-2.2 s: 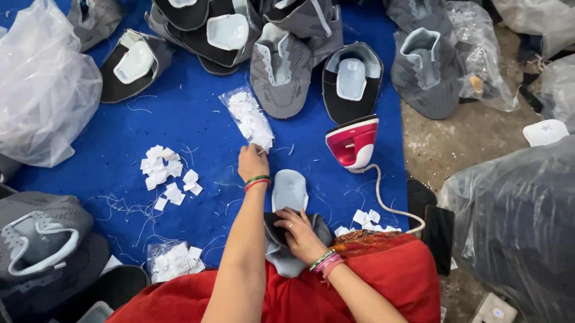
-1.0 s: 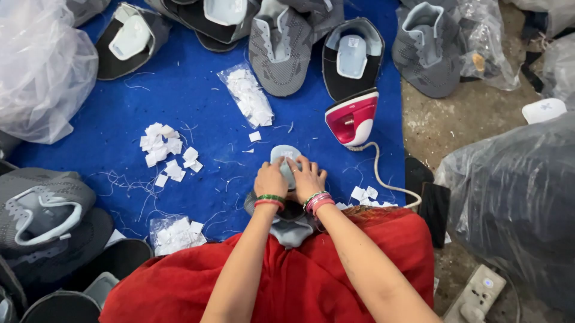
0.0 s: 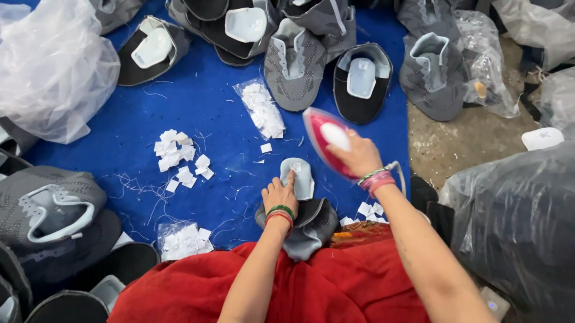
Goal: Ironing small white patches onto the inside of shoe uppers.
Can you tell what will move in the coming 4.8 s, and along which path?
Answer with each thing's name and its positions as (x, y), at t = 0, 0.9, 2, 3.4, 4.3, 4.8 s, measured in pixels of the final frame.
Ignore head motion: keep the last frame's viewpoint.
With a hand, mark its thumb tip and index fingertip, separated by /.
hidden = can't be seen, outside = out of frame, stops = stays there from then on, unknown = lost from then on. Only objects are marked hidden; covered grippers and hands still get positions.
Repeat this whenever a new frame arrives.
pink and white iron: (332, 141) (321, 167) (327, 171) (349, 135) stops
grey shoe upper: (50, 208) (50, 208) (50, 208) (50, 208) (28, 152) (303, 164)
left hand: (286, 193)/(291, 170) (321, 223)/(309, 193) (324, 223)/(311, 192) (307, 211)/(298, 194) (40, 170)/(27, 172) (226, 81)/(223, 73)
right hand: (330, 143)/(345, 136) (299, 174)/(312, 159) (307, 177)/(317, 159) (293, 167)/(299, 168) (287, 204)/(283, 188) (351, 156)/(319, 149)

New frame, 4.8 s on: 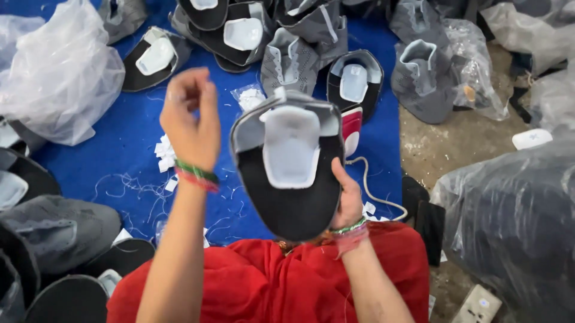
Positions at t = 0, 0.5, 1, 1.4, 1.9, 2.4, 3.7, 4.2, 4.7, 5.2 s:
grey shoe upper: (289, 166) (295, 179) (281, 219) (276, 216) (277, 216) (274, 221) (279, 217) (278, 218) (277, 224) (282, 224)
small white patch: hidden hidden hidden hidden hidden (196, 181) (281, 167) (281, 172) (280, 177) (282, 178)
left hand: (215, 88)/(213, 81) (282, 169)/(275, 170) (252, 187)/(248, 183) (172, 221)/(174, 214) (198, 243)/(190, 228) (194, 188)/(200, 182) (281, 168)/(284, 167) (273, 177)/(279, 164) (270, 196)/(279, 177) (271, 196)/(279, 178)
right hand: (337, 158)/(306, 152) (324, 157)/(330, 140) (282, 241)/(270, 218) (276, 226)/(265, 215) (277, 226)/(266, 216) (273, 231)/(263, 219) (281, 217)/(293, 177) (281, 220)/(287, 178) (282, 222)/(286, 178) (306, 185)/(305, 176)

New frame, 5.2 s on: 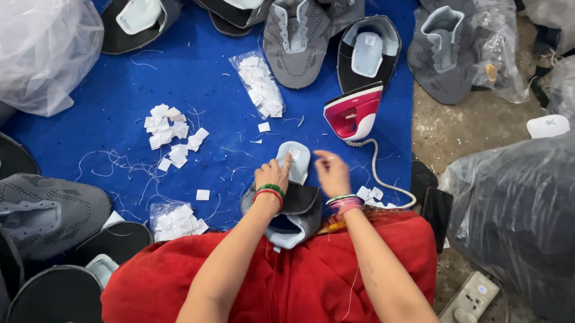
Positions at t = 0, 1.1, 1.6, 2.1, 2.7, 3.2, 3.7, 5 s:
pink and white iron: (354, 114) (326, 152) (323, 156) (329, 160) (317, 160) (360, 91) (375, 116) (375, 116)
left hand: (280, 172)/(288, 153) (284, 177)/(291, 160) (316, 220)/(304, 189) (316, 220)/(304, 188) (316, 219)/(304, 188) (315, 219)/(305, 186) (316, 210)/(306, 180) (50, 217)/outside
right hand: (319, 162)/(318, 153) (300, 160)/(317, 149) (296, 163)/(312, 152) (305, 166)/(319, 151) (301, 161)/(317, 148) (348, 98)/(363, 99) (347, 137)/(362, 132) (377, 48)/(366, 65)

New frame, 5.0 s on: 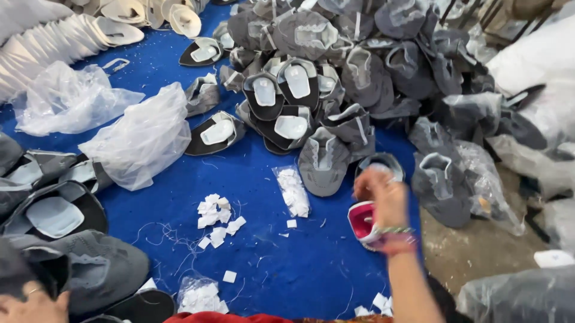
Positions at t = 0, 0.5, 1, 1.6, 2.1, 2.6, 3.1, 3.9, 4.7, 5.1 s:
grey shoe upper: (20, 274) (140, 288) (286, 305) (320, 211) (319, 206) (299, 301) (294, 300) (289, 296) (293, 310) (290, 305)
small white patch: (292, 223) (292, 223) (292, 223) (292, 223) (292, 223) (292, 223) (292, 223) (292, 223) (287, 233) (302, 258)
left hand: (75, 291)/(21, 285) (37, 247)/(27, 242) (305, 306)/(313, 293) (309, 210)/(297, 183) (316, 203)/(305, 206) (293, 268)/(283, 267) (209, 235)/(211, 229) (238, 223)/(238, 214) (276, 229)/(276, 228) (289, 252)/(289, 251)
right hand: (371, 172)/(364, 183) (312, 289)/(308, 286) (324, 312)/(317, 300) (348, 222)/(338, 207) (380, 189)/(365, 176) outside/(290, 304) (290, 317)/(278, 299) (286, 304)/(275, 292) outside/(275, 306) (291, 310)/(305, 269)

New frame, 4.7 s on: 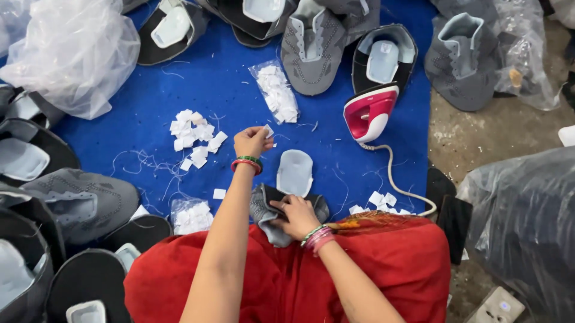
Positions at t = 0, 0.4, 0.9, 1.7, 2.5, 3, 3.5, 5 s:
pink and white iron: (370, 113) (370, 113) (370, 113) (370, 113) (310, 155) (306, 157) (315, 148) (348, 114)
small white patch: (269, 131) (289, 156) (287, 158) (285, 157) hidden hidden hidden (289, 160)
left hand: (266, 129)/(267, 128) (283, 151)/(283, 151) (284, 157)/(284, 153) (277, 178)/(285, 158) (305, 198)/(300, 176) (316, 227)/(302, 190) (316, 225)/(301, 188) (316, 220)/(295, 185)
right hand: (275, 221)/(271, 203) (288, 205)/(300, 166) (286, 205)/(294, 161) (354, 142)/(379, 140) (292, 162)/(303, 145) (286, 158)/(300, 142) (294, 158)/(302, 141) (345, 141)/(365, 136)

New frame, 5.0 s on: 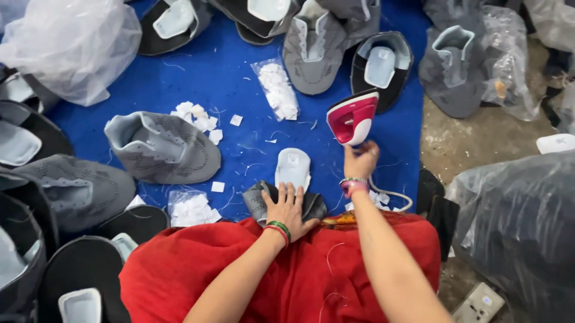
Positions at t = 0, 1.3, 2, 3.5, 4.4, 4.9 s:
pink and white iron: (353, 118) (363, 112) stops
grey shoe upper: (286, 197) (301, 207) hidden hidden hidden hidden
grey shoe upper: (164, 148) (175, 134) (171, 97) (295, 191) stops
small white patch: (293, 159) (260, 206) hidden hidden hidden hidden
left hand: (317, 219)/(297, 184) (168, 139)/(134, 124) (173, 113)/(135, 99) (272, 148)/(273, 139) (293, 117)/(295, 118) (287, 120)/(290, 115)
right hand: (347, 144)/(367, 140) (296, 166)/(296, 160) (256, 169)/(258, 117) (292, 209)/(282, 192) (290, 203)/(283, 189) (289, 203)/(281, 187)

